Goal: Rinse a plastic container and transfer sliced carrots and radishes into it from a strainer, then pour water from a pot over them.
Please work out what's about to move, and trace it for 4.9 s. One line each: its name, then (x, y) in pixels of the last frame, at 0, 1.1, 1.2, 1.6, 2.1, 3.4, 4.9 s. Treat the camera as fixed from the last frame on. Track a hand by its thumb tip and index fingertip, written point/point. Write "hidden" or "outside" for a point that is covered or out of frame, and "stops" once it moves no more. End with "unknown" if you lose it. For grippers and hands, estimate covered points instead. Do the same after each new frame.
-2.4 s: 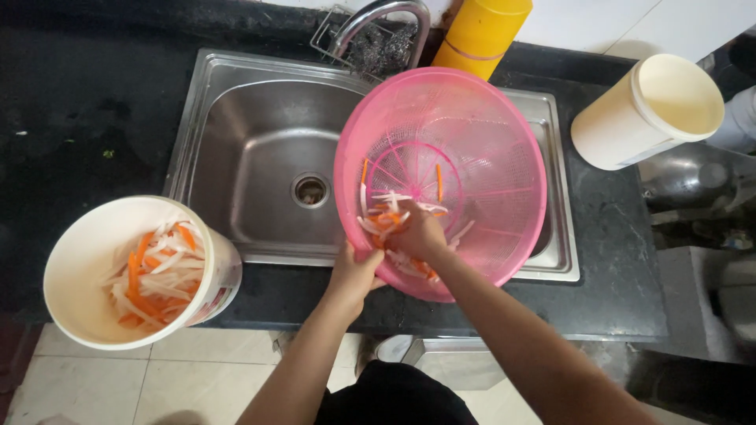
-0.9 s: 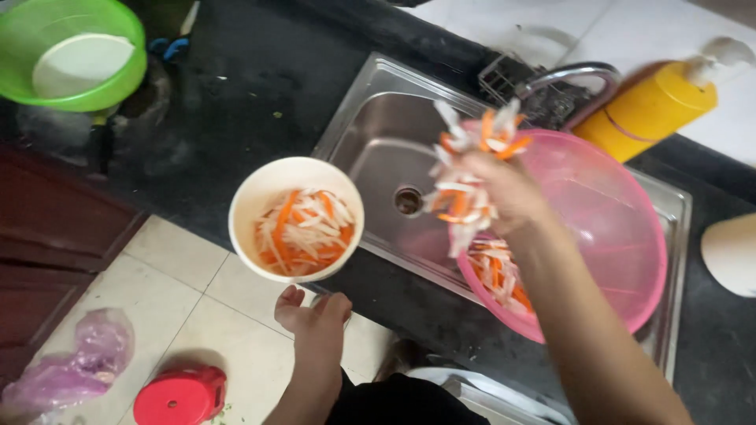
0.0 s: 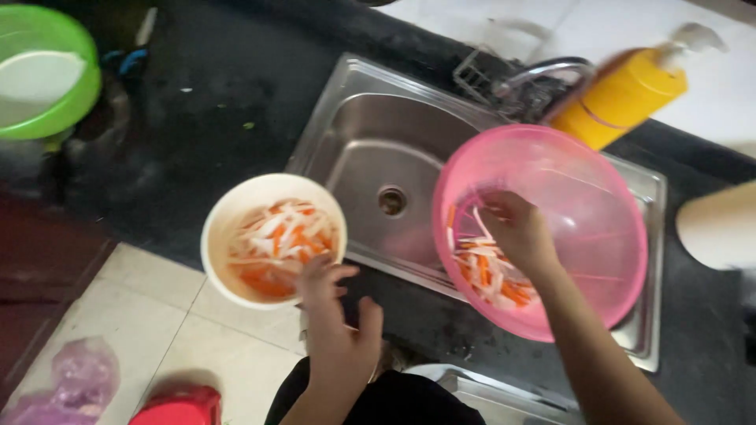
pink plastic strainer: (541, 230) (626, 245) (624, 244) (612, 254) (598, 248) (534, 224) (550, 220)
left hand: (369, 306)/(354, 270) (499, 274)/(485, 250) (495, 275)/(481, 250) (477, 278)/(457, 266) (467, 281)/(454, 264) (459, 264)/(440, 247) (453, 269)/(433, 239)
right hand: (484, 215)/(484, 202) (490, 231)/(499, 210) (492, 239)/(502, 224) (527, 236)/(548, 216) (520, 267)/(549, 239) (508, 239)/(522, 219) (527, 207)/(542, 195)

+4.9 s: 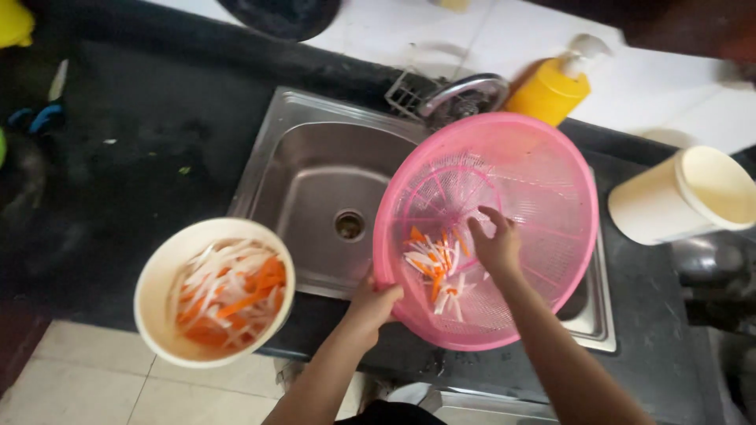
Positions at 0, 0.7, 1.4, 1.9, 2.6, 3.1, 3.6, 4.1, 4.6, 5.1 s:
pink plastic strainer: (484, 230) (543, 228) (530, 218) (483, 238) (475, 234) (448, 232) (431, 234) (440, 216) (456, 210) (456, 214)
handful of carrot and radish strips: (437, 267) (437, 267) (442, 286) (420, 300) (438, 292) (404, 225) (248, 284) (238, 283) hidden hidden
few carrot and radish strips: hidden hidden hidden hidden hidden (423, 298) (423, 298) (423, 298) (437, 269) (468, 282)
left hand: (408, 289)/(387, 263) (439, 289)/(431, 276) (447, 273)/(424, 245) (417, 264)/(392, 247) (413, 274)/(389, 252) (382, 294)/(362, 274) (373, 283)/(345, 282) (380, 293)/(356, 271) (396, 288)/(376, 264) (390, 289)/(371, 264)
right hand: (467, 221)/(478, 209) (530, 252)/(552, 241) (471, 298)/(464, 273) (455, 308)/(448, 302) (441, 272)/(438, 279) (402, 205)/(400, 233) (243, 256)/(243, 269) (443, 269)/(445, 250) (410, 288)/(410, 258) (435, 285)/(410, 281)

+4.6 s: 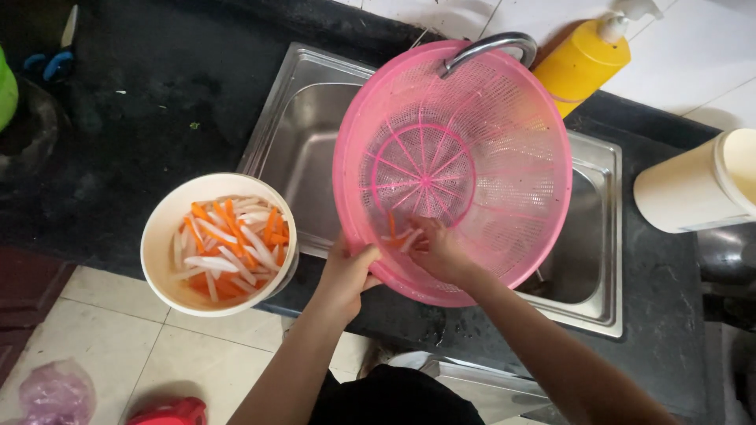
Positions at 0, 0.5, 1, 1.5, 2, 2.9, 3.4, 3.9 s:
pink plastic strainer: (452, 174) (454, 178) (439, 188) (433, 189) (423, 190) (425, 199) (424, 197) (433, 193)
few carrot and radish strips: (403, 235) (414, 251) (417, 272) (423, 300) (397, 255) hidden hidden hidden
single white radish strip: hidden hidden hidden hidden (420, 256) (420, 256) (400, 214) (270, 233)
left hand: (382, 252)/(365, 227) (377, 253)/(362, 227) (372, 252)/(354, 227) (371, 251)/(352, 228) (364, 255)/(344, 230) (359, 273)/(338, 245) (359, 270)/(335, 241) (369, 269)/(348, 243)
right hand: (405, 254)/(408, 223) (428, 252)/(402, 246) (406, 272)/(410, 287) (412, 313)/(425, 285) (430, 191)/(444, 231) (423, 230)/(426, 223) (404, 229)/(412, 226) (280, 251)/(280, 226)

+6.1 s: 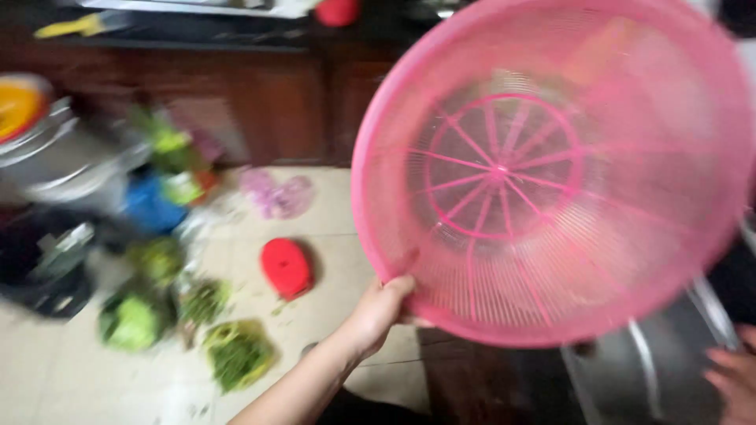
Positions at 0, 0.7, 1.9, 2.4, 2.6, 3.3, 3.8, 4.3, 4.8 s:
pink plastic strainer: (549, 165) (187, 369) hidden hidden hidden hidden hidden hidden hidden
cream plastic tub with label: (543, 277) (543, 277) (543, 277) (533, 233) (533, 179) (530, 157) stops
brown wooden chopstick: hidden hidden hidden (486, 27) (486, 27) (486, 27) (486, 27) (493, 50) (502, 80)
left hand: (409, 283)/(424, 274) (197, 380)/(212, 381) (453, 224)/(463, 225) (495, 219)/(502, 215) (500, 165)/(509, 166) outside outside (490, 13)/(496, 9) (496, 36)/(496, 45)
right hand: (712, 376)/(731, 334) (349, 237)/(350, 235) (614, 369)/(625, 363) unknown

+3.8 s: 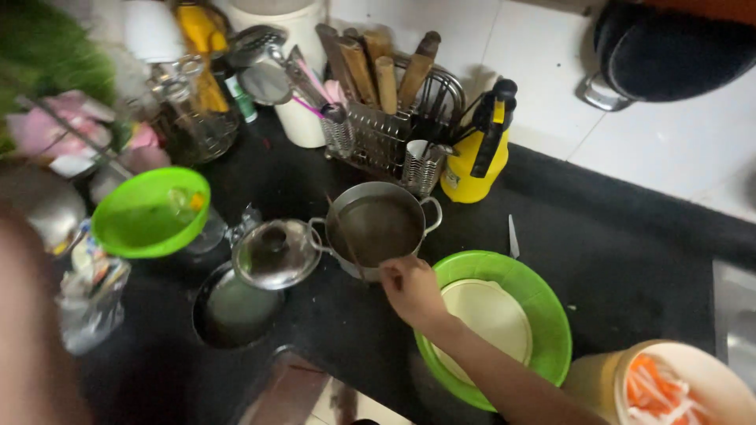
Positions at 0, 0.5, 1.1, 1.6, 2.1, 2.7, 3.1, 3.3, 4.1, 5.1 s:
cream plastic tub with label: (661, 390) (661, 390) (661, 390) (661, 390) (661, 390) outside outside stops
two-handled metal pot: (376, 230) (376, 230) (377, 215) (383, 217) (384, 223) (402, 210) (640, 256) (685, 274) (735, 296) (752, 300)
brown wooden chopstick: (346, 240) (405, 271) (486, 315) (489, 353) stops
left hand: (69, 129)/(53, 117) (317, 205)/(310, 187) (336, 205)/(344, 210) (330, 227)/(337, 236) (325, 245)/(339, 237) (339, 216)/(350, 250) (504, 274)/(540, 277) (562, 306)/(579, 271) (607, 313)/(608, 246) (619, 320)/(621, 245)
right hand: (380, 273)/(383, 271) (387, 251)/(387, 234) (484, 355)/(495, 352) (524, 399)/(558, 415) outside outside outside outside outside outside

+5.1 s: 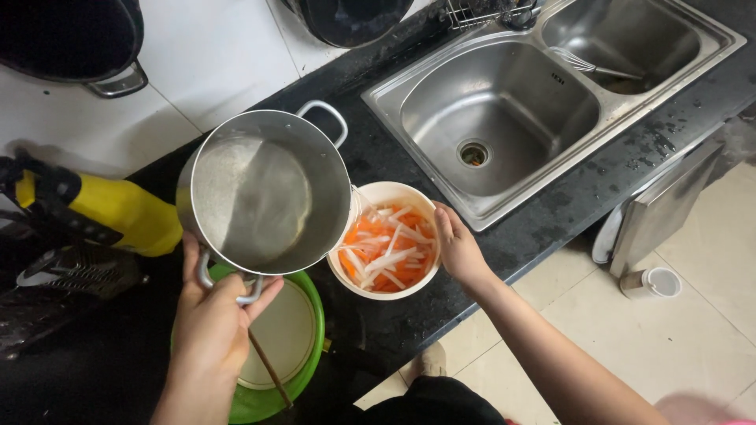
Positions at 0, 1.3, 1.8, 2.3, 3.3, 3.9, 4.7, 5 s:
two-handled metal pot: (266, 192) (270, 187) (267, 187) (273, 186) (307, 193) (315, 189) (120, 278) (83, 355)
left hand: (243, 286)/(196, 228) (252, 280)/(198, 224) (251, 286)/(195, 223) (258, 288)/(202, 224) (285, 312)/(259, 255) (285, 308)/(252, 248) (167, 393)/(136, 337) outside/(149, 390)
right hand: (440, 210)/(427, 207) (439, 209)/(427, 204) (438, 210)/(425, 205) (438, 211)/(425, 207) (418, 210)/(401, 154) (444, 215)/(429, 151) (397, 228)/(380, 216) (414, 235)/(387, 241)

